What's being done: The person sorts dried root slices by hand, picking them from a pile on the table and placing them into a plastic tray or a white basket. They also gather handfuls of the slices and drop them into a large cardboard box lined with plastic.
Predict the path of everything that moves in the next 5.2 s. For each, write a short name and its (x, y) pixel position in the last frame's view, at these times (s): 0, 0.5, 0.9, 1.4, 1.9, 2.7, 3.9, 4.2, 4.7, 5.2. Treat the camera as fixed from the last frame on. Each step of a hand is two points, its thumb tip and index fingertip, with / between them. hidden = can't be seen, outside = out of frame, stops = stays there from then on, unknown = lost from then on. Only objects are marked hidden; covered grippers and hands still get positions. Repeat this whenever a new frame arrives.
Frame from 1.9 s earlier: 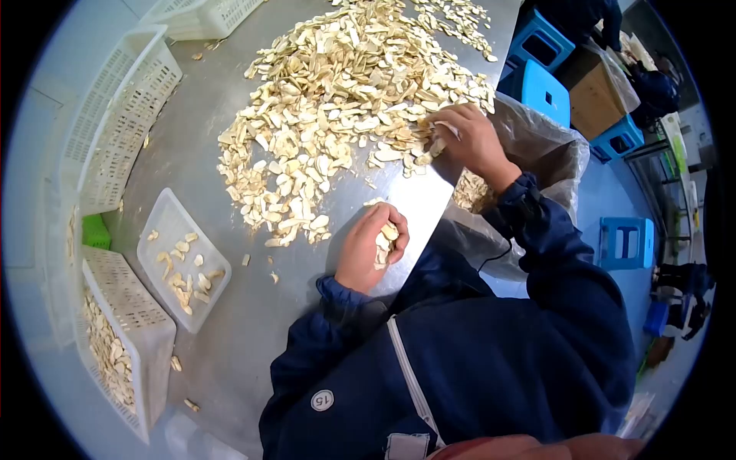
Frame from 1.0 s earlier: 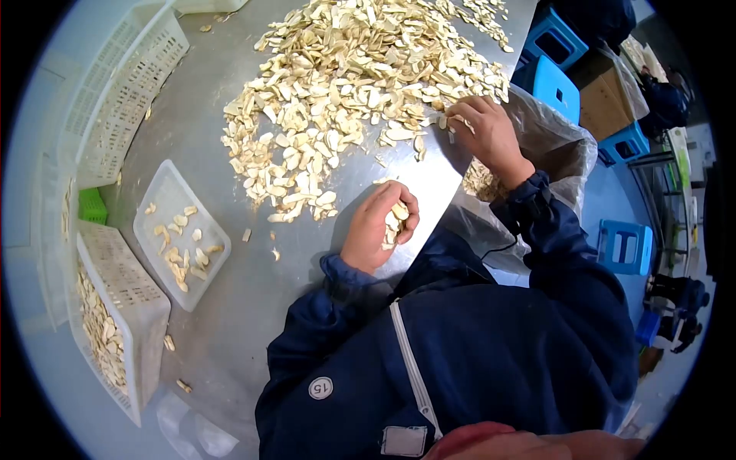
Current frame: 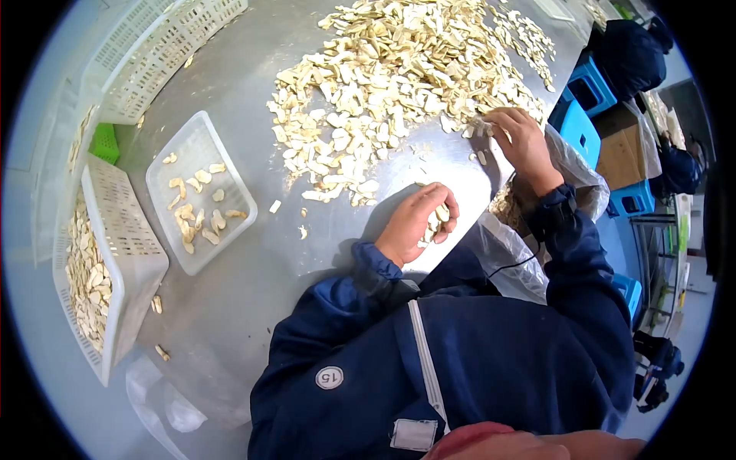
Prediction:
narrow pale root slice: hidden (448, 99) (447, 111) (436, 205) (442, 211) hidden hidden hidden hidden hidden
left hand: (443, 189)/(452, 208) (443, 188)/(452, 207) (437, 184)/(448, 203) (426, 176)/(446, 196) (437, 184)/(453, 205) (437, 185)/(451, 208) (440, 187)/(451, 207) stops
right hand: (496, 127)/(488, 119) (450, 102)/(448, 97) (452, 114)/(443, 107) (442, 131)/(434, 117) (438, 123)/(432, 112) (468, 129)/(461, 112) (495, 146)/(497, 132) (538, 155)/(541, 146) (430, 117)/(424, 104) (452, 114)/(448, 108)

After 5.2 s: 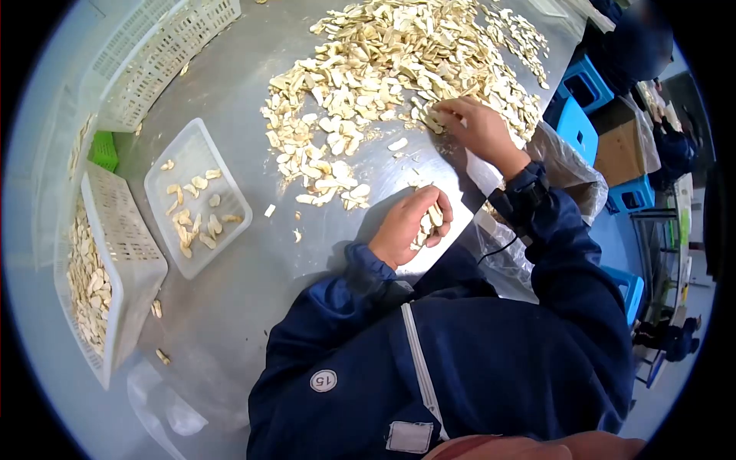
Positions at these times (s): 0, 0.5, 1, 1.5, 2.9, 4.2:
handful of dried root slices: (428, 225) (430, 227) (441, 278) (433, 235) stops
left hand: (434, 190)/(445, 212) (442, 196)/(450, 218) (468, 260)/(460, 280) (448, 204)/(452, 231) (439, 198)/(443, 220) (442, 201)/(451, 222)
right hand: (443, 114)/(439, 108) (432, 127)/(423, 104) (309, 178)/(288, 160) (458, 160)/(448, 144) (441, 121)/(443, 113) (438, 138)/(428, 128)

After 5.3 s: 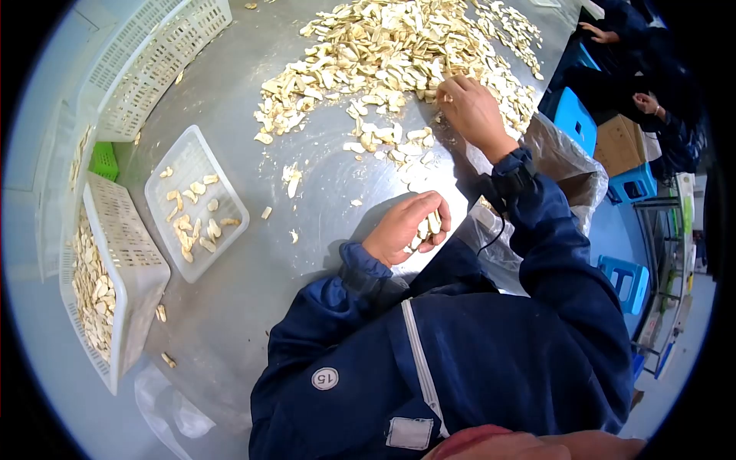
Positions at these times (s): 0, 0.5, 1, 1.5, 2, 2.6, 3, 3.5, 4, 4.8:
handful of dried root slices: (427, 229) (427, 229) (427, 229) (426, 230) (423, 231) (426, 233) (432, 246) (440, 277) (442, 276) (445, 262)
left hand: (436, 195)/(444, 219) (435, 196)/(443, 218) (436, 197)/(444, 219) (436, 195)/(445, 220) (437, 195)/(444, 223) (438, 197)/(445, 220) (453, 219)/(454, 241) (467, 267)/(447, 285) (464, 262)/(457, 275) (464, 243)/(459, 263)
right hand: (445, 99)/(444, 93) (450, 122)/(442, 114) (449, 123)/(446, 118) (398, 101)/(402, 92) (396, 107)/(390, 94) (404, 131)/(399, 122) (360, 148)/(351, 140) (254, 177)/(251, 171) (275, 179)/(269, 174) (429, 125)/(418, 105)

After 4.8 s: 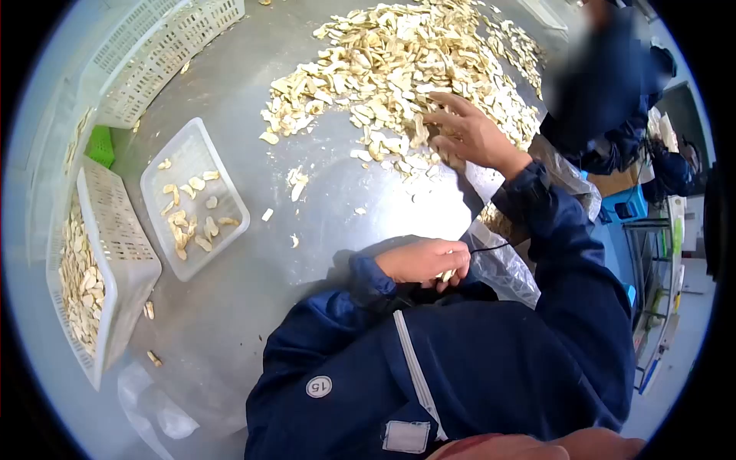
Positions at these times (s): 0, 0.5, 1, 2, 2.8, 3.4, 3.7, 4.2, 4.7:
handful of dried root slices: (446, 275) (437, 250) (436, 249) (426, 257) (435, 251) (436, 250) (440, 247) (436, 258) (439, 254)
left hand: (466, 257)/(459, 276) (453, 221)/(454, 247) (453, 223)/(455, 247) (450, 222)/(458, 239) (450, 219)/(455, 245) (452, 220)/(458, 242) (454, 220)/(461, 241) (457, 234)/(460, 252) (456, 228)/(456, 252)
right hand: (438, 139)/(429, 118) (424, 174)/(413, 147) (488, 175)/(487, 164) (320, 160)/(295, 130) (454, 147)/(447, 137) (442, 150)/(441, 141) (418, 152)/(419, 143) (377, 176)/(360, 159) (485, 142)/(483, 127)

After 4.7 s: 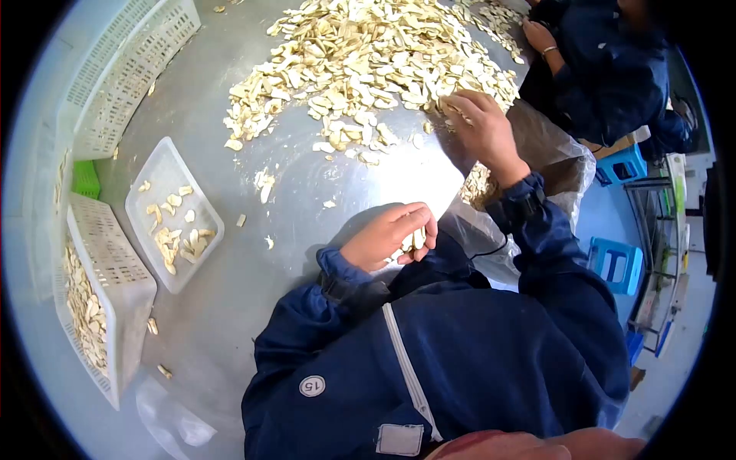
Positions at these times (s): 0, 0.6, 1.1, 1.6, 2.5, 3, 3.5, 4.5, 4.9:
handful of dried root slices: (412, 240) (410, 237) (395, 222) (390, 210) (391, 211) (388, 211) (387, 207) (384, 214) (386, 218)
thin pale root slice: hidden hidden (450, 95) (400, 183) hidden hidden hidden hidden hidden
oval pale root slice: hidden hidden hidden hidden (477, 106) (460, 116) (385, 178) hidden hidden
left hand: (427, 211)/(431, 237) (423, 208)/(428, 233) (397, 184)/(412, 205) (377, 170)/(407, 181) (395, 188)/(405, 168) (384, 179)/(404, 177) (373, 172)/(403, 169) (375, 175)/(392, 189) (388, 194)/(393, 190)
right hand: (453, 114)/(449, 99) (441, 93)/(441, 78) (450, 102)/(454, 93) (423, 181)/(409, 172) (488, 108)/(483, 100) (469, 121)/(463, 116) (439, 163)/(434, 141) (493, 108)/(486, 95) (465, 95)/(465, 87)

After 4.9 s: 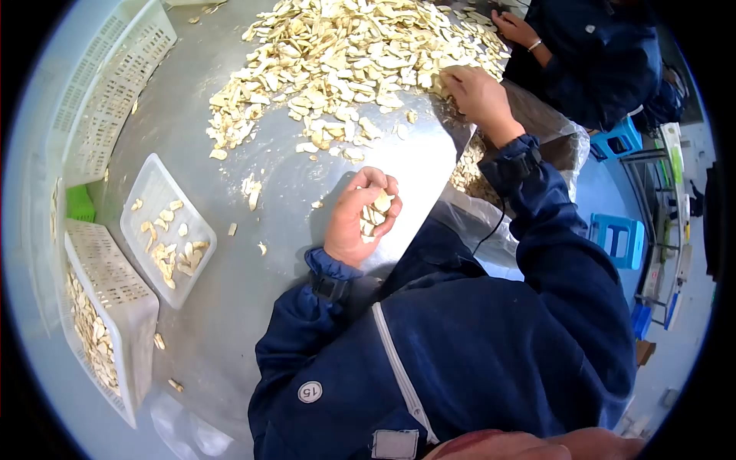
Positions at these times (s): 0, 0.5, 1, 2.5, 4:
long yellowish root slice: hidden (420, 124) (380, 178) hidden hidden
left hand: (374, 189)/(378, 185) (366, 167)/(393, 160) (372, 176)/(391, 166) (383, 185)/(385, 183) (382, 181)/(385, 184)
right hand: (447, 80)/(447, 72) (434, 126)/(413, 118) (439, 100)/(444, 93) (389, 90)/(378, 77) (441, 88)/(433, 78)

